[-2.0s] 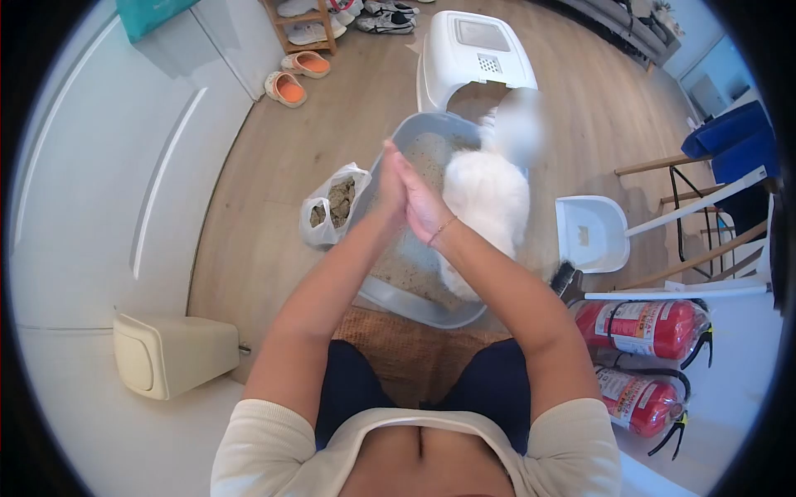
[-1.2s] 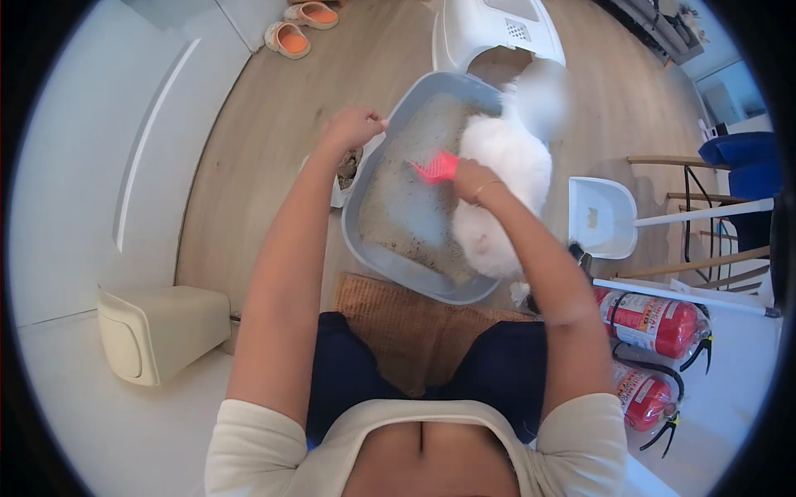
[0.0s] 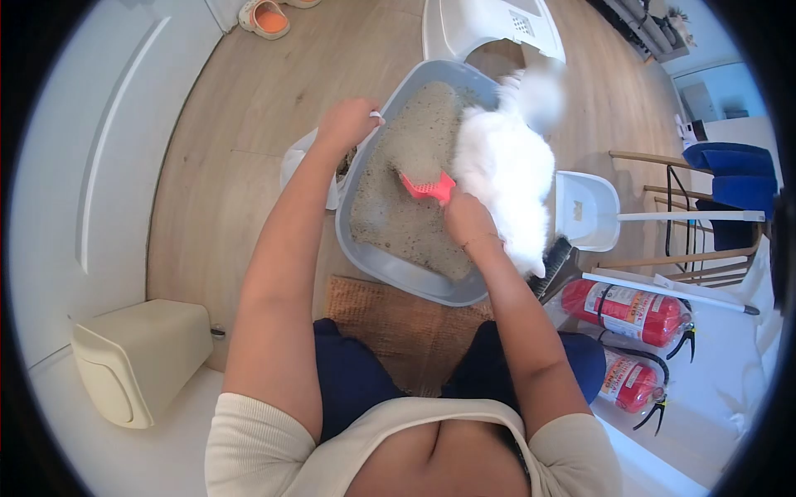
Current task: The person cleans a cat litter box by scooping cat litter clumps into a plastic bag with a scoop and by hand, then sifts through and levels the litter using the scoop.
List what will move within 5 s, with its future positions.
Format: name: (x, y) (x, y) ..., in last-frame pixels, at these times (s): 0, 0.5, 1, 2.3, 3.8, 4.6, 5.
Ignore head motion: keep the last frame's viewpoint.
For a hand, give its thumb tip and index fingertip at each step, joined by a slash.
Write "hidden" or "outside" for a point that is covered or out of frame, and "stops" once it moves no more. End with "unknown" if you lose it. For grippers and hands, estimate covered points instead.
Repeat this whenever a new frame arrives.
pink litter scoop: (430, 186) (432, 188) (440, 252) (446, 258) (431, 210) (411, 236) (412, 224)
right hand: (444, 203)/(456, 201) (453, 209)/(462, 211) (465, 263)/(471, 262) (469, 257)/(472, 260) (458, 248)/(454, 240) (435, 254)/(436, 240) (446, 240)/(442, 232)

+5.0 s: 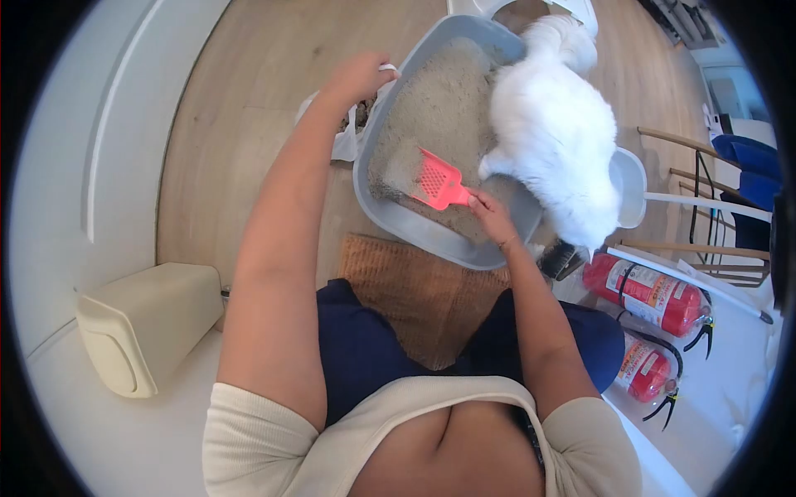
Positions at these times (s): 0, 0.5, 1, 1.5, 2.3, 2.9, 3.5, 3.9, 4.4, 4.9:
pink litter scoop: (435, 181) (461, 154) (459, 156) (465, 153) (464, 154) (469, 142) (470, 142) (466, 143) (391, 117) (386, 106)
left hand: (395, 75)/(386, 71) (406, 74)/(394, 70) (407, 75)/(401, 67) (404, 76)/(400, 67) (389, 75)/(390, 46) (310, 119)/(307, 111) (299, 113)/(297, 120) (305, 114)/(314, 98) (284, 119)/(290, 116) (286, 120)/(291, 121)
right hand: (471, 199)/(466, 191) (495, 182)/(488, 177) (505, 182)/(499, 177) (504, 182)/(499, 177) (505, 181)/(502, 175) (501, 176)/(501, 168) (506, 175)/(506, 167) (506, 171)/(505, 166) (451, 110)/(458, 115) (408, 73)/(414, 74)

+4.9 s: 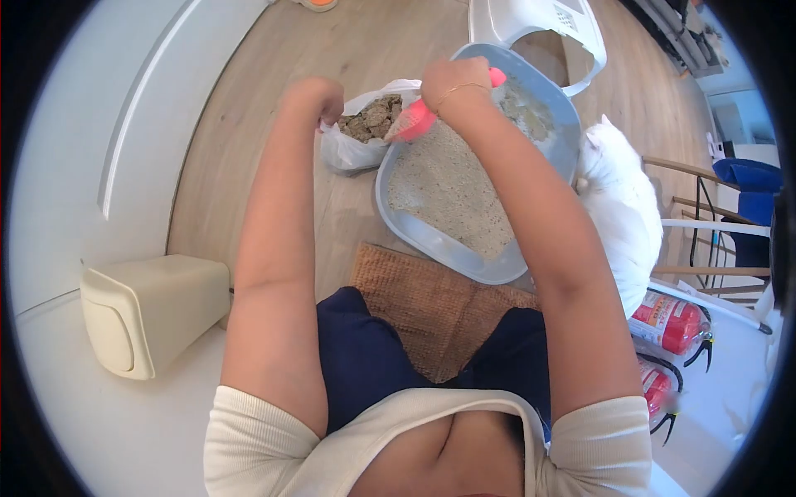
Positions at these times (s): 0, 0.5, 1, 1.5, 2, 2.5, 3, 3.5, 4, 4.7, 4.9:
pink litter scoop: (415, 119) (520, 195) (510, 174) (496, 196) (541, 133) (525, 200) (534, 201) (549, 125) (540, 148) (514, 146) (516, 144)
left hand: (320, 123)/(324, 125) (338, 126)/(341, 121) (351, 130)/(356, 121) (358, 130)/(365, 122) (357, 129)/(357, 128) (359, 127)/(364, 124) (357, 128)/(365, 122) (363, 123)/(372, 119) (401, 99)/(394, 85) (434, 96)/(427, 79) (428, 98)/(429, 80)
right hand: (438, 91)/(442, 93) (540, 214)/(548, 222) (514, 197)/(517, 202) (514, 203)/(526, 228) (549, 153)/(559, 171) (545, 210)/(562, 220) (552, 207)/(563, 213) (571, 141)/(571, 139) (564, 154)/(565, 156) (523, 156)/(525, 162) (526, 153)/(528, 159)

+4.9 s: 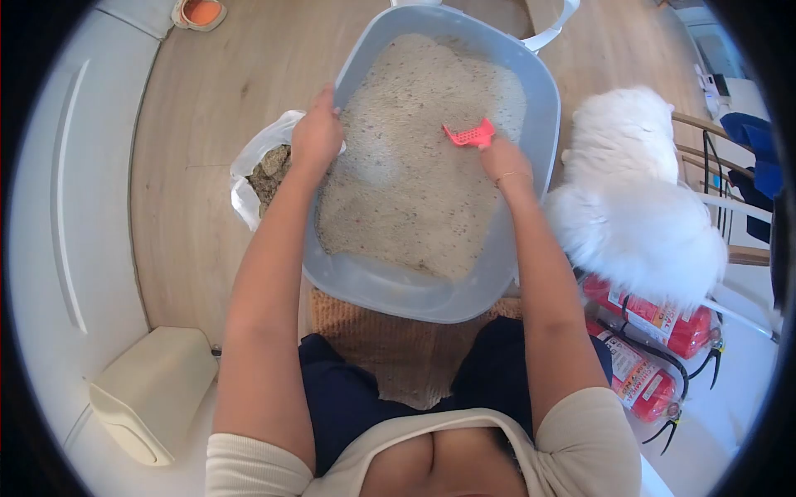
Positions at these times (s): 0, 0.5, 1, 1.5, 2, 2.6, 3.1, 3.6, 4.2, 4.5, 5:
pink litter scoop: (470, 134) (475, 125) (496, 116) (476, 69) (488, 139) (470, 124) (475, 119) (468, 109) (427, 96) (428, 97) (458, 104)
left hand: (332, 112)/(328, 87) (331, 110)/(326, 83) (324, 122)/(318, 95) (322, 123)/(315, 96) (325, 121)/(316, 93) (366, 39)/(370, 17) (369, 40)/(372, 18) (368, 41)/(370, 15) (359, 36)/(367, 13) (358, 43)/(362, 20) (357, 21)/(355, 1)
right hand: (485, 146)/(490, 150) (488, 137)/(499, 136) (530, 135)/(531, 134) (515, 93)/(510, 86) (520, 148)/(525, 146) (489, 142)/(494, 144) (491, 132)/(501, 129) (478, 120)/(487, 112) (422, 101)/(432, 94) (425, 102)/(438, 97) (456, 143)/(469, 126)

